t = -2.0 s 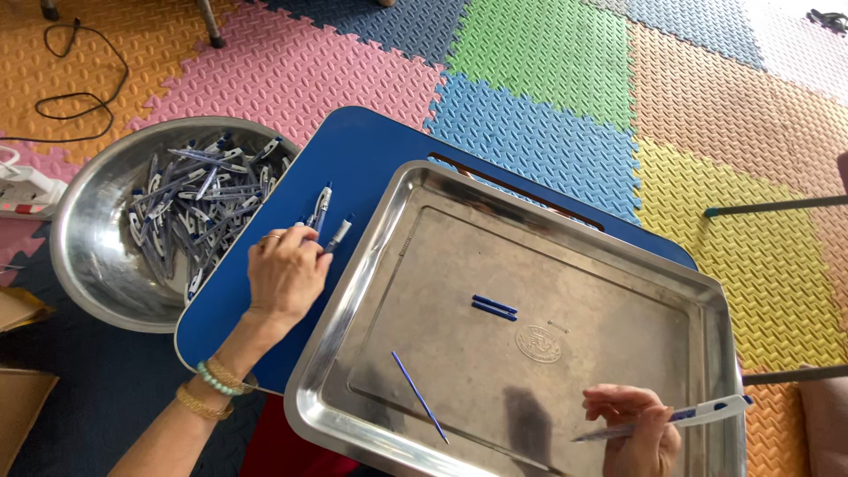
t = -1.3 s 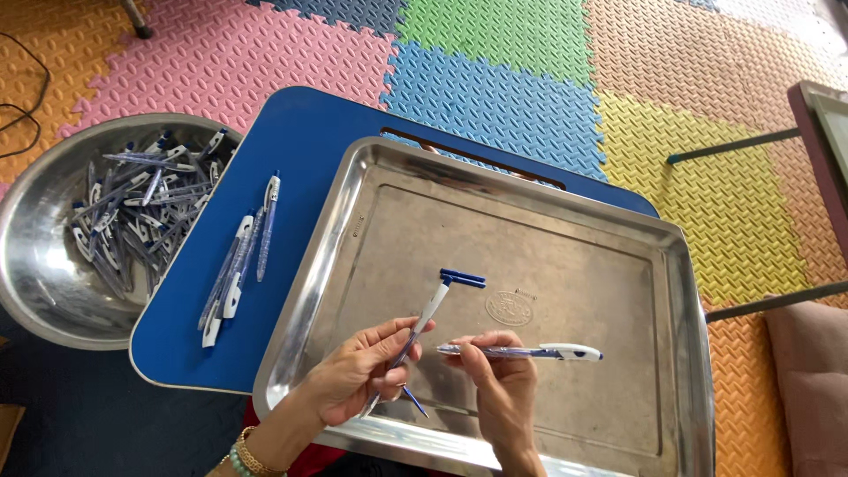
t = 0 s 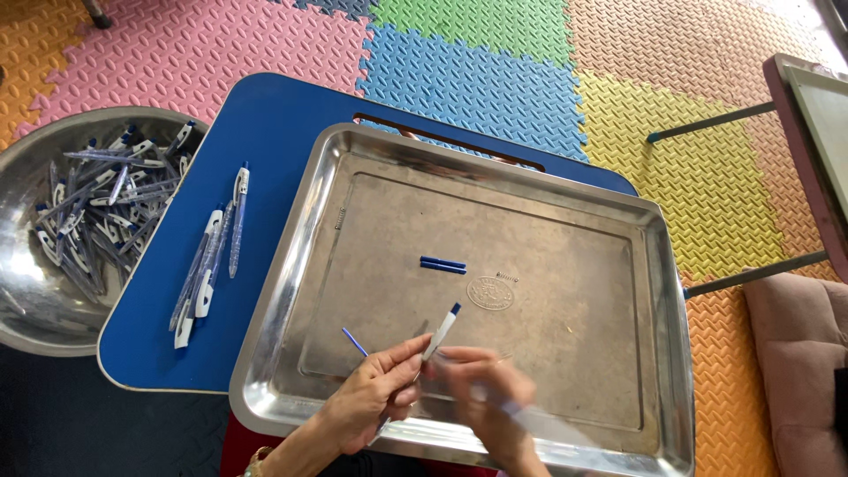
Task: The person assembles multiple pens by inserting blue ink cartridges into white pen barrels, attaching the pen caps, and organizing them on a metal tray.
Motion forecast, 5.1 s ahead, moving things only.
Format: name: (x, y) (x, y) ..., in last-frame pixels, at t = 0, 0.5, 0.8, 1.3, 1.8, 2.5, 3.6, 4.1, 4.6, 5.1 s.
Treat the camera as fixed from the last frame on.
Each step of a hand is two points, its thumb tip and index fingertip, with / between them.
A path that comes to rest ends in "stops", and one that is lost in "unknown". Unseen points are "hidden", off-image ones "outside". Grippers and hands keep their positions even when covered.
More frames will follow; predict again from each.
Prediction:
blue and white pen: (517, 413) (554, 296) (642, 297) (487, 326) (500, 313) (499, 309) (652, 239) (590, 345) (506, 257) (456, 265)
blue and white pen: (417, 367) (419, 374) (391, 349) (381, 331) (360, 330) (444, 302) (398, 310) (380, 312) stops
blue ink refill: hidden hidden (456, 338) (464, 337) (429, 321) (444, 325) (593, 222) stops
blue pen plunger: hidden (490, 329) (570, 315) (503, 377) (503, 377) (503, 377) (641, 271) (585, 388) (591, 426) (591, 426)
left hand: (421, 361)/(440, 339) (413, 379)/(442, 355) (390, 352)/(389, 352) (390, 341)/(391, 335) (372, 332)/(360, 334) (454, 327)/(443, 332) (401, 318)/(415, 304) (387, 316)/(390, 316) (395, 310)/(417, 320) (388, 321)/(403, 306)
right hand: (443, 376)/(446, 379) (518, 308)/(509, 327) (600, 300)/(579, 313) (494, 344)/(494, 346) (490, 344)/(485, 352) (486, 334)/(481, 344) (634, 247)/(645, 257) (594, 368)/(594, 367) (496, 272)/(506, 268) (449, 275)/(447, 259)

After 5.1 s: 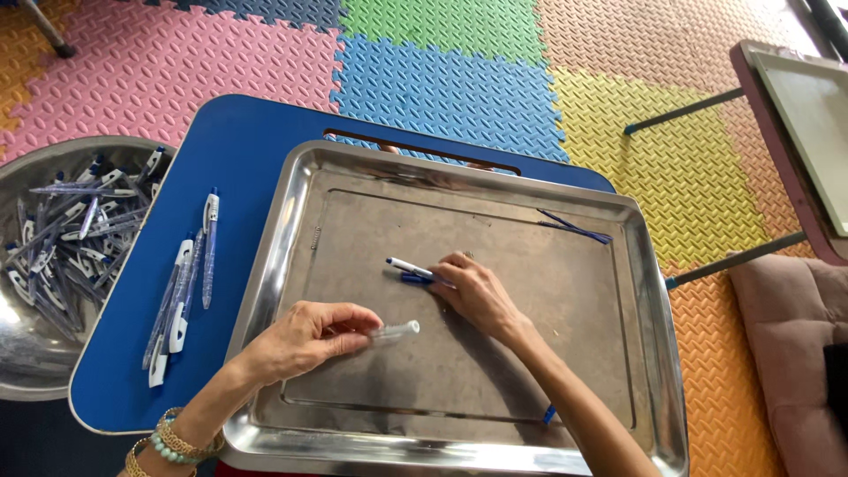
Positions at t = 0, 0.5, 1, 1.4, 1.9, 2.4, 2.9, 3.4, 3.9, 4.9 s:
blue and white pen: (437, 278) (510, 361) (608, 375) (613, 378) (687, 386) (610, 279) (573, 239) (588, 231) (578, 227) (683, 360)
blue and white pen: (364, 338) (314, 419) (332, 416) stops
pair of blue pen plungers: (420, 278) (497, 366) (566, 413) stops
left hand: (368, 344)/(383, 326) (320, 426)/(325, 407) (351, 278)/(343, 243) (446, 300)/(447, 285) (485, 213)/(486, 204) (272, 237)/(277, 217) (536, 229)/(534, 226) (530, 225)/(523, 218) (488, 207)/(487, 202) (263, 368)/(244, 322)
right hand: (431, 289)/(428, 272) (511, 374)/(510, 363) (596, 391)/(599, 388) (597, 388)/(598, 384) (660, 382)/(658, 374) (621, 283)/(602, 253) (566, 240)/(559, 223) (572, 231)/(575, 225) (568, 226)/(572, 220) (663, 352)/(670, 360)

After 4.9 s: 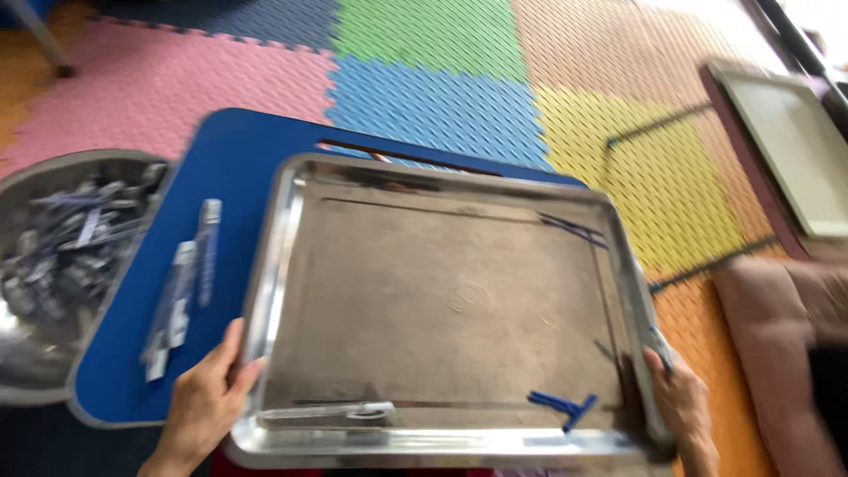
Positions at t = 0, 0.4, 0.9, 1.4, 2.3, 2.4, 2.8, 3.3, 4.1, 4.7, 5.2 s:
blue and white pen: (666, 360) (639, 367) (587, 379) (482, 354) (488, 363) (481, 382) (517, 358) (517, 298) (493, 343) (533, 337) (597, 263)
blue and white pen: (208, 252) (208, 252) (237, 246) (365, 342) (386, 368) (384, 373) (374, 378) (378, 396) (374, 351) (315, 345) (317, 371)
blue ink refill: hidden hidden hidden hidden hidden hidden hidden hidden (436, 346) (462, 334) (543, 258)
blue pen plunger: hidden hidden hidden hidden hidden hidden hidden (454, 333) (574, 397) stops
left hand: (258, 367)/(241, 323) (214, 258)/(199, 236) (240, 241)/(244, 220) (368, 342)/(394, 319) (394, 374)/(418, 342) (395, 374)/(417, 347) (381, 385)/(405, 352) (376, 406)/(409, 369) (363, 355)/(372, 353) (311, 341)/(312, 351) (309, 372)/(316, 372)
right hand: (647, 352)/(655, 361) (684, 352)/(668, 333) (560, 359)/(546, 375) (419, 347)/(421, 342) (425, 352)/(431, 354) (415, 360)/(426, 364) (457, 337)/(434, 342) (486, 308)/(478, 333) (462, 360)/(449, 336) (509, 342)/(518, 354) (581, 269)/(578, 271)

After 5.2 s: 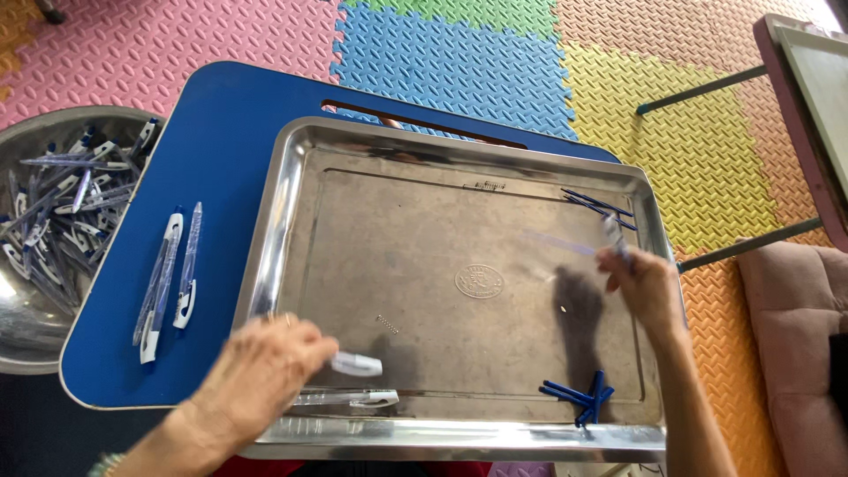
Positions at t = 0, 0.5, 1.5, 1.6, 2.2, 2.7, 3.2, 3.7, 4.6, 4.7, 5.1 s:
blue and white pen: (621, 249) (404, 319) (538, 278) (537, 286) (528, 294) (526, 299) (479, 340) (490, 348) (506, 328) (508, 320) (647, 297)
blue and white pen: (318, 358) (334, 387) stops
blue and white pen: (159, 276) (159, 276) hidden hidden (158, 278) (182, 275) (348, 345) (383, 363) (403, 373) (404, 376) (377, 368)
blue and white pen: (160, 305) (160, 305) hidden hidden (149, 337) (168, 325) stops
blue and white pen: (188, 265) (188, 265) (165, 269) (126, 313) (177, 294) (205, 292) stops
blue ink refill: (563, 244) (588, 208) stops
left hand: (309, 359)/(317, 359) (329, 379)/(339, 347) (145, 255)/(162, 242) (124, 261)/(159, 248) (169, 313)/(153, 292) (180, 259)/(178, 265) (343, 354)/(367, 326) (383, 368)/(410, 331) (409, 374)/(434, 341) (407, 381)/(430, 345) (389, 363)/(418, 342)
right hand: (603, 255)/(600, 257) (394, 328)/(394, 304) (517, 277)/(481, 290) (517, 282)/(470, 290) (509, 283)/(471, 304) (496, 285)/(470, 322) (411, 347)/(417, 339) (424, 342)/(427, 342) (458, 315)/(436, 300) (457, 312)/(443, 321) (613, 289)/(601, 327)

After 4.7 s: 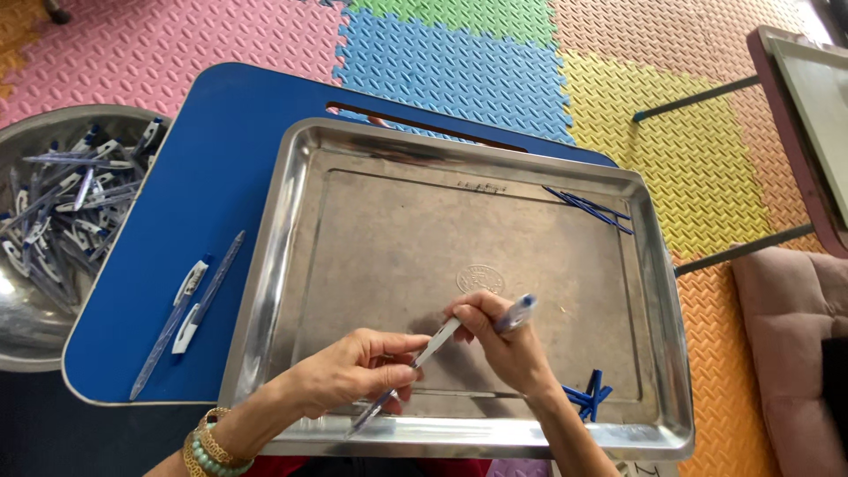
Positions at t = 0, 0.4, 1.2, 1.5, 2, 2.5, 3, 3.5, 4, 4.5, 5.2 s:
blue and white pen: (511, 317) (647, 295) (541, 277) (606, 256) (637, 239) (620, 227) (626, 231) (560, 347) (612, 367) (535, 353) (519, 351)
blue and white pen: (408, 372) (381, 363) (425, 255) (375, 232) (396, 229) (343, 371) (332, 371) stops
blue and white pen: (172, 326) (172, 326) (172, 326) (172, 326) (172, 326) (172, 326) (172, 326) (168, 310) (163, 294) (381, 356) (409, 380)
blue ink refill: hidden hidden (493, 278) (536, 256) (581, 236) (561, 224) (567, 225) (584, 217) stops
blue pen plunger: hidden (587, 317) (552, 357) (552, 357) (552, 357) (552, 357) (552, 357) (549, 363) (565, 382) stops
left hand: (412, 376)/(434, 342) (394, 359)/(422, 338) (439, 271)/(449, 279) (384, 245)/(390, 255) (406, 242)/(406, 246) (358, 364)/(367, 335) (475, 231)/(477, 242) (281, 195)/(284, 173) (179, 292)/(175, 276) (382, 344)/(402, 300) (414, 362)/(442, 335)
right hand: (461, 309)/(447, 318) (613, 287)/(602, 325) (507, 280)/(500, 293) (570, 259)/(565, 268) (614, 240)/(608, 250) (592, 229)/(588, 240) (602, 226)/(595, 232) (555, 356)/(533, 332) (589, 364)/(583, 361) (459, 347)/(468, 338) (450, 349)/(459, 346)

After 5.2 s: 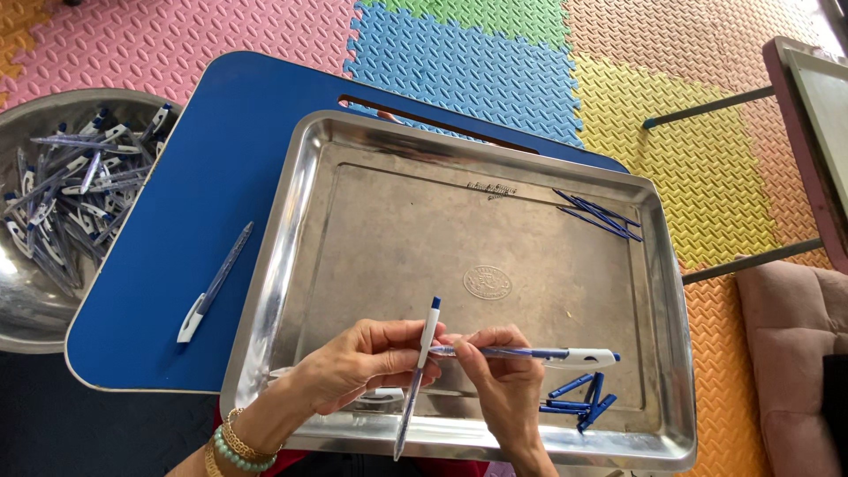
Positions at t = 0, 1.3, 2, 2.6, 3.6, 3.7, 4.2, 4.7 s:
blue and white pen: (527, 352) (523, 411) (489, 321) (512, 302) (595, 316) (604, 317) (606, 349) (612, 336)
blue and white pen: (417, 376) (422, 376) (413, 391) (426, 416) (425, 447) (423, 447) (391, 419) (406, 413)
blue pen plunger: hidden hidden (453, 331) (470, 352) (538, 351) (545, 350) (591, 397) hidden
left hand: (422, 359)/(450, 333) (434, 373)/(456, 336) (416, 397)/(453, 352) (418, 428)/(461, 348) (423, 454)/(467, 407) (425, 459)/(466, 411) (385, 432)/(432, 366) (404, 421)/(449, 347)
right hand: (458, 347)/(467, 345) (447, 373)/(459, 374) (457, 340)/(441, 326) (484, 328)/(479, 336) (569, 328)/(560, 337) (577, 327)/(567, 339) (593, 364)/(591, 360) (570, 329)/(534, 325)

